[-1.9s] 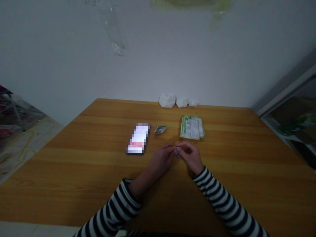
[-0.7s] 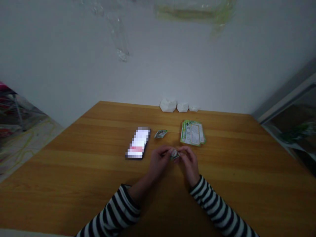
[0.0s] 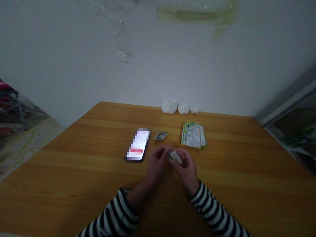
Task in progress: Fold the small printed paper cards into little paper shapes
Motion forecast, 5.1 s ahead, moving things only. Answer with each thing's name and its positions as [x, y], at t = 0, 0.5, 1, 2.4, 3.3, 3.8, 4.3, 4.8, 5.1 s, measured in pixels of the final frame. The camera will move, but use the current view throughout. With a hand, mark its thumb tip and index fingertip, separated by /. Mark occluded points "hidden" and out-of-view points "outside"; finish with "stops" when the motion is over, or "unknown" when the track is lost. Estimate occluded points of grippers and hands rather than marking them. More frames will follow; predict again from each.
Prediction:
small folded printed paper shape: [174, 157] [173, 154] [172, 154] [170, 154] [174, 156] [173, 158] [176, 156] [181, 154] [180, 155]
small folded printed paper shape: [161, 136] [161, 136] [161, 136] [161, 136] [161, 136] [161, 136] [161, 136] [164, 138] [173, 146]
left hand: [170, 148]/[171, 152] [169, 148]/[170, 152] [166, 147]/[167, 150] [169, 149]/[168, 154] [171, 152]/[172, 157] [172, 152]/[172, 158] [173, 151]/[175, 153] [163, 138]/[164, 140] [173, 147]/[173, 149]
right hand: [171, 161]/[175, 152] [173, 161]/[171, 157] [176, 157]/[174, 158] [174, 158]/[172, 153] [176, 158]/[175, 156] [175, 158]/[174, 156] [175, 159]/[177, 163] [181, 154]/[180, 156] [180, 155]/[181, 159]

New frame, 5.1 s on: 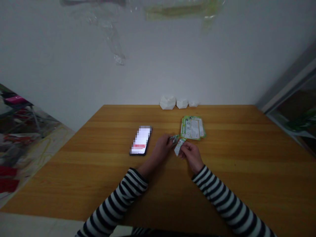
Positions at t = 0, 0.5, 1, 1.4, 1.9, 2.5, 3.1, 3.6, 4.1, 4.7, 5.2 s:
small folded printed paper shape: [179, 147] [178, 148] [178, 147] [179, 146] [179, 145] [181, 144] [169, 135] [164, 133] [160, 131] stops
small folded printed paper shape: [174, 140] [174, 141] [175, 142] [176, 142] [176, 142] [180, 144] [168, 135] [163, 129] [159, 131] stops
green and white printed paper card: [191, 128] [191, 128] [191, 128] [191, 128] [191, 128] [191, 128] [191, 128] [192, 126] [192, 126] [173, 148] [175, 146]
left hand: [174, 140]/[174, 142] [171, 144]/[172, 134] [173, 147]/[173, 134] [173, 147]/[172, 133] [174, 147]/[172, 132] [181, 152]/[180, 138] [169, 137]/[170, 134] [165, 133]/[163, 127] [169, 140]/[168, 132] [169, 138]/[176, 141] [172, 144]/[176, 140]
right hand: [179, 147]/[181, 151] [178, 149]/[180, 153] [178, 151]/[181, 155] [179, 149]/[181, 154] [179, 149]/[180, 152] [180, 151]/[182, 153] [178, 147]/[177, 141] [189, 136]/[185, 135] [189, 134]/[186, 135] [176, 163]/[168, 161] [184, 152]/[180, 150]

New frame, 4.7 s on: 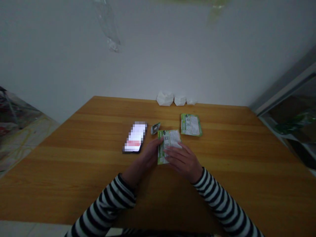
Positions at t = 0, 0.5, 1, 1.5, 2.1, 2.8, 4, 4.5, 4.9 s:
green and white printed paper card: [169, 146] [172, 144] [177, 142] [177, 143] [178, 143] [177, 145] [174, 148] [184, 142] [177, 144]
left hand: [166, 136]/[173, 139] [169, 142]/[173, 138] [170, 141]/[176, 140] [170, 140]/[176, 141] [170, 139]/[176, 142] [169, 141]/[175, 144] [174, 144]/[176, 148] [178, 149]/[177, 156] [178, 151]/[177, 158]
right hand: [171, 162]/[164, 160] [180, 151]/[177, 149] [182, 145]/[182, 149] [182, 145]/[184, 151] [182, 145]/[185, 154] [187, 143]/[188, 142] [178, 147]/[178, 157] [187, 141]/[183, 148] [182, 145]/[178, 152]

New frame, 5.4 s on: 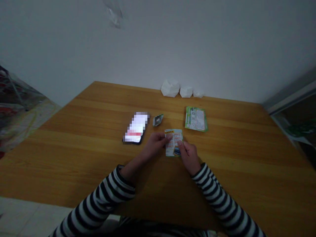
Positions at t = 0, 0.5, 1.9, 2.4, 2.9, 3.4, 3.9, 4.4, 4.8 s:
green and white printed paper card: [174, 143] [176, 141] [174, 141] [179, 138] [176, 141] [179, 136] stops
left hand: [174, 137]/[173, 142] [160, 122]/[163, 130] [171, 139]/[174, 143] [176, 141]/[174, 130] [171, 137]/[171, 131] [177, 144]/[179, 143] [175, 137]/[173, 140] [169, 132]/[176, 134] [174, 138]/[177, 138]
right hand: [178, 142]/[176, 152] [180, 141]/[177, 151] [182, 147]/[177, 142] [184, 142]/[184, 144] [182, 147]/[177, 143] [180, 146]/[181, 145] [179, 142]/[179, 139] [179, 143]/[178, 143] [179, 140]/[178, 143]

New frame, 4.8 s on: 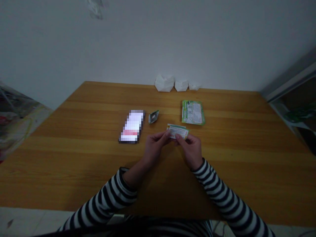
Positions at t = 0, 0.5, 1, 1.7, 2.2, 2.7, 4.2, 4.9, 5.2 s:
left hand: [171, 134]/[175, 133] [169, 132]/[167, 123] [172, 135]/[171, 127] [172, 138]/[164, 137] [171, 137]/[162, 142] [172, 136]/[167, 128] [169, 133]/[173, 133] stops
right hand: [176, 135]/[175, 138] [173, 135]/[172, 138] [176, 134]/[174, 139] [177, 135]/[174, 139] [176, 136]/[175, 141] [176, 135]/[175, 139] [174, 136]/[175, 137] [176, 136]/[175, 123] [174, 139]/[176, 125]

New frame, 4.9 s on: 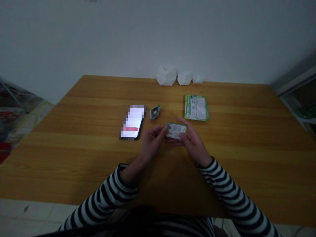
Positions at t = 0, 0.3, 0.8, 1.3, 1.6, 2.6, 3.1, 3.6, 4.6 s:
green and white printed paper card: [176, 131] [176, 132] [177, 134] [174, 129] [175, 130] [178, 139] [176, 135] [171, 138] [171, 133]
left hand: [170, 128]/[173, 129] [170, 128]/[173, 130] [171, 130]/[171, 135] [172, 131]/[171, 130] [172, 131]/[175, 133] [175, 135]/[175, 141] [173, 132]/[175, 132] [169, 131]/[173, 134] [172, 130]/[171, 134]
right hand: [179, 132]/[178, 119] [176, 136]/[178, 121] [171, 136]/[178, 119] [174, 136]/[177, 121] [175, 137]/[177, 121] [179, 134]/[175, 129] [181, 131]/[177, 125] [180, 138]/[174, 129] [180, 133]/[178, 130]

